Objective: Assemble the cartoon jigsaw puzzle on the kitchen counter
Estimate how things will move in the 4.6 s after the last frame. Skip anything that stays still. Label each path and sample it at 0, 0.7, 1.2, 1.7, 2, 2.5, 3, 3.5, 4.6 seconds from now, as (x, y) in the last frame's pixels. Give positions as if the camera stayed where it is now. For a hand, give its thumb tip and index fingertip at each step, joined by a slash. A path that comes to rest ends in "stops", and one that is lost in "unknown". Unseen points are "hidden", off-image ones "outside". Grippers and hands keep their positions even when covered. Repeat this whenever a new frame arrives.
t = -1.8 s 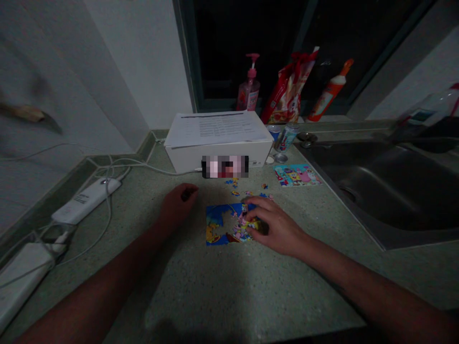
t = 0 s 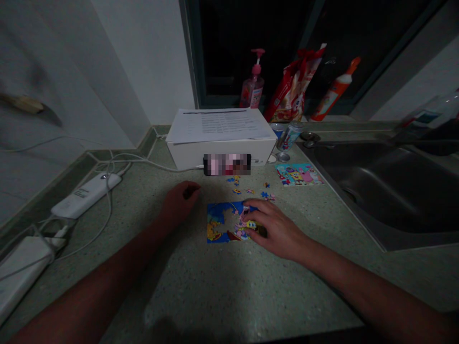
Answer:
left hand: (198, 191)/(199, 190) (197, 192)/(199, 189) (197, 191)/(199, 189) (219, 220)/(220, 221) (232, 232)/(229, 234) (232, 233)/(233, 233) (232, 234)/(234, 234) (233, 233)/(232, 234) (193, 185)/(194, 187)
right hand: (247, 228)/(243, 222) (246, 229)/(242, 223) (247, 228)/(241, 224) (248, 228)/(242, 223) (248, 228)/(242, 224) (248, 228)/(242, 226) (247, 228)/(243, 230) (248, 227)/(244, 229) (272, 179)/(267, 180)

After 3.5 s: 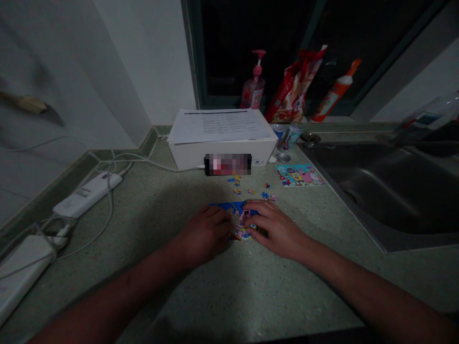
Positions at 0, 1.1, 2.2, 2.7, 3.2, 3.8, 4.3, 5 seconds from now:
left hand: (234, 233)/(232, 234) (194, 185)/(195, 186) stops
right hand: (249, 227)/(244, 229) (273, 179)/(267, 180) (279, 170)/(270, 174) (274, 173)/(267, 178) (254, 194)/(252, 193) stops

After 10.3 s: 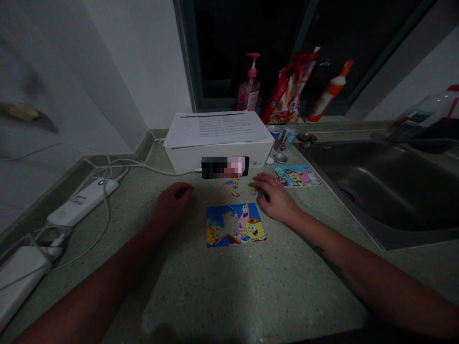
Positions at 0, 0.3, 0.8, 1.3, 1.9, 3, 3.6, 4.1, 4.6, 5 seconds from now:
pink jigsaw piece: (253, 192) (253, 191) (253, 191) (252, 191) (254, 190) (252, 190) (238, 215) stops
left hand: (191, 190)/(192, 190) (190, 190)/(192, 189) (190, 190)/(192, 190) (191, 190)/(192, 190) (191, 190)/(192, 190) (193, 192)/(195, 190) (232, 227)/(237, 226) stops
right hand: (261, 195)/(250, 186) (254, 194)/(250, 189) (254, 193)/(251, 189) (253, 194)/(251, 190) (257, 192)/(254, 188) (254, 191)/(251, 190) (238, 222)/(236, 218) (237, 223)/(236, 219) (238, 222)/(235, 220) (242, 217)/(236, 214)

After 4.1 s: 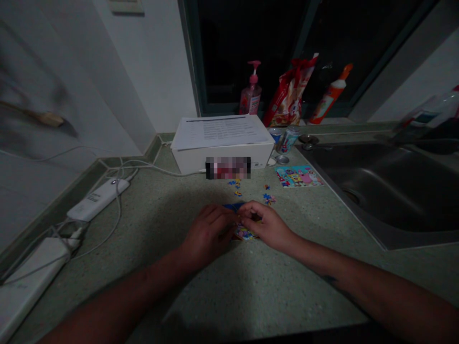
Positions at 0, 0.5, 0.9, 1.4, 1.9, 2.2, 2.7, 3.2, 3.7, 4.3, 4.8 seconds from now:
left hand: (234, 224)/(239, 222) (235, 225)/(239, 222) (233, 223)/(237, 221) (232, 219)/(236, 217) (232, 222)/(238, 220) (233, 222)/(239, 219) (230, 217)/(235, 212) (232, 221)/(238, 217) (231, 231)/(234, 225) stops
right hand: (239, 220)/(238, 217) (240, 220)/(237, 218) (244, 215)/(238, 212) (253, 214)/(242, 214) (252, 219)/(243, 221) (251, 219)/(243, 221) (252, 218)/(244, 219) (251, 218)/(243, 219) (251, 219)/(243, 220) (251, 219)/(243, 220) (245, 232)/(240, 231)

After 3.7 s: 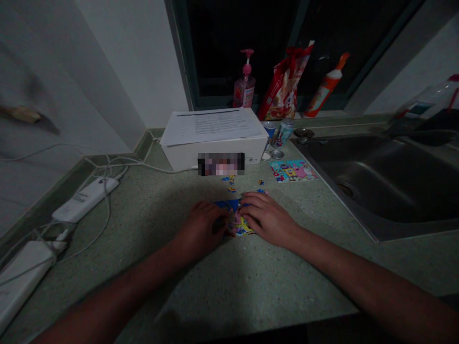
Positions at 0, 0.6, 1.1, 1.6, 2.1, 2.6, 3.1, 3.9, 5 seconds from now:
left hand: (225, 228)/(228, 221) (226, 229)/(230, 222) (223, 224)/(228, 220) (188, 187)/(191, 184) (184, 181)/(185, 181) (185, 182)/(186, 182) (186, 183)/(187, 182) stops
right hand: (245, 215)/(237, 217) (244, 215)/(236, 217) (238, 228)/(233, 228) (234, 231)/(227, 226) (268, 183)/(262, 178) (264, 186)/(259, 180) (260, 189)/(254, 185) (235, 188)/(234, 189) (233, 190)/(234, 187)

